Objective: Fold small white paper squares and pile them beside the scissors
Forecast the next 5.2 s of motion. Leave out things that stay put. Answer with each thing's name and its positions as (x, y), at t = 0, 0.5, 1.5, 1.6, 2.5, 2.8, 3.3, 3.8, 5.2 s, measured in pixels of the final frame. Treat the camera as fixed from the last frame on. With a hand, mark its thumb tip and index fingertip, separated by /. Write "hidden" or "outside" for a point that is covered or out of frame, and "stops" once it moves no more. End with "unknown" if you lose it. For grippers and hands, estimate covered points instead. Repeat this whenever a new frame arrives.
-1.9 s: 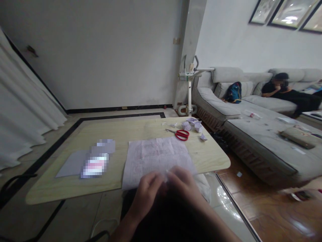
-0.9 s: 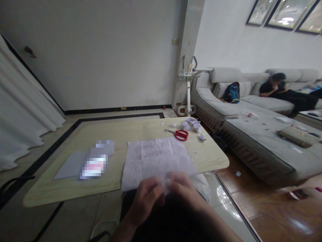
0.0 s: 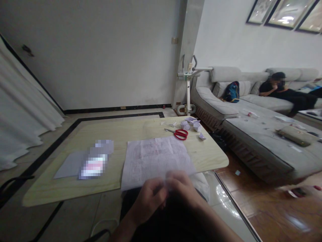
small white folded paper: (166, 184) (164, 179) (165, 179) (165, 180) (162, 176) stops
left hand: (170, 186)/(165, 200) (163, 180)/(159, 194) (163, 179)/(159, 191) (163, 178)/(160, 190) (159, 173)/(160, 180) (160, 173)/(159, 184) (159, 174)/(161, 185) (160, 174)/(162, 175) (161, 175)/(161, 174)
right hand: (166, 179)/(173, 189) (168, 179)/(174, 193) (167, 179)/(173, 191) (166, 180)/(173, 192) (165, 174)/(169, 179) (167, 173)/(170, 179) (168, 174)/(169, 182) (165, 175)/(167, 179) (165, 174)/(167, 180)

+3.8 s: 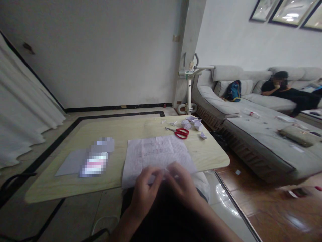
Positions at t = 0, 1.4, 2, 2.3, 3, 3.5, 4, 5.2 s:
left hand: (161, 173)/(163, 174) (162, 174)/(162, 173) (162, 172)/(164, 178) (166, 174)/(165, 184) (162, 174)/(163, 179) (163, 176)/(163, 184) (162, 173)/(162, 180) (161, 168)/(163, 172)
right hand: (166, 174)/(167, 178) (166, 173)/(168, 179) (169, 172)/(169, 178) (169, 170)/(169, 175) (167, 175)/(167, 179) (166, 178)/(169, 183) (167, 174)/(170, 181) (169, 167)/(169, 173)

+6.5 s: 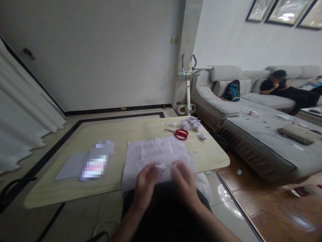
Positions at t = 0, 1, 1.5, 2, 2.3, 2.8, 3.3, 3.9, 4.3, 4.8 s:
small white folded paper: (163, 167) (163, 172) (162, 172) (164, 173) (164, 174) (164, 174) (163, 174) stops
left hand: (159, 168)/(159, 165) (161, 170)/(163, 173) (160, 170)/(163, 173) (161, 170)/(162, 176) (160, 171)/(159, 179) (160, 169)/(160, 177) (159, 169)/(160, 176) (164, 171)/(165, 177) (159, 169)/(160, 180) (159, 171)/(159, 184)
right hand: (173, 167)/(173, 172) (167, 171)/(166, 175) (166, 170)/(167, 175) (167, 169)/(167, 175) (167, 169)/(169, 174) (164, 170)/(165, 175) (166, 170)/(171, 178) (166, 169)/(168, 177) (165, 169)/(169, 178) (161, 173)/(164, 180)

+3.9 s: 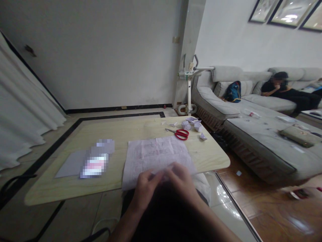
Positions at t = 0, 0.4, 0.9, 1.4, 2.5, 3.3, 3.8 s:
left hand: (164, 171)/(165, 177) (159, 169)/(160, 180) (159, 171)/(159, 184) (160, 171)/(159, 179) (159, 169)/(156, 180) (160, 178)/(165, 171) (162, 177)/(165, 171)
right hand: (166, 169)/(169, 176) (166, 169)/(169, 178) (161, 172)/(165, 179) (164, 170)/(166, 177) (166, 170)/(170, 181) (166, 175)/(174, 184) (166, 176)/(167, 175)

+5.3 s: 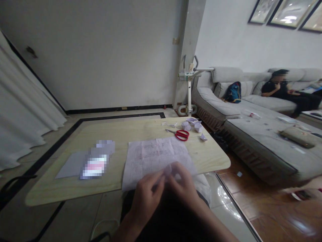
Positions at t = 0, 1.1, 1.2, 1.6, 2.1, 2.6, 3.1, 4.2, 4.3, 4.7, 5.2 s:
small white folded paper: (167, 173) (168, 174) (167, 175) (166, 177) (165, 179) (165, 182) (166, 189) (167, 188) (167, 189) (169, 190) (168, 187)
left hand: (162, 178)/(168, 173) (162, 180)/(168, 181) (161, 178)/(166, 182) (161, 179)/(163, 179) (162, 181)/(166, 180) (163, 181)/(165, 183) (165, 185)/(169, 182) (166, 186)/(171, 186) (167, 187)/(171, 189) (168, 187)/(172, 192) (166, 182)/(167, 190)
right hand: (168, 173)/(168, 175) (172, 174)/(171, 174) (172, 175)/(171, 176) (170, 175)/(171, 180) (169, 181)/(167, 179) (174, 188)/(166, 169) (174, 192)/(156, 180) (167, 188)/(160, 174) (167, 190)/(161, 173) (170, 192)/(161, 175) (169, 186)/(164, 173)

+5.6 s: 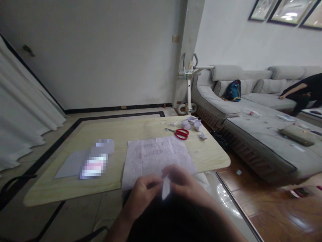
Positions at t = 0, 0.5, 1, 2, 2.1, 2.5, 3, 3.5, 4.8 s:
small white folded paper: (166, 187) (165, 184) (169, 176) (170, 176) (169, 176) (164, 176) (164, 173) (164, 172) (150, 167)
left hand: (165, 184)/(168, 186) (166, 179)/(169, 178) (165, 184)/(167, 174) (164, 182)/(167, 176) (165, 182)/(166, 177) (163, 177)/(162, 179) (163, 178)/(162, 177) (161, 177)/(162, 176) (149, 166)/(151, 168)
right hand: (168, 186)/(165, 175) (169, 182)/(165, 178) (174, 176)/(169, 170) (171, 175)/(169, 171) (168, 176)/(167, 174) (167, 179)/(167, 181) (165, 179)/(168, 179) (167, 177)/(170, 179) (203, 138)/(204, 140)

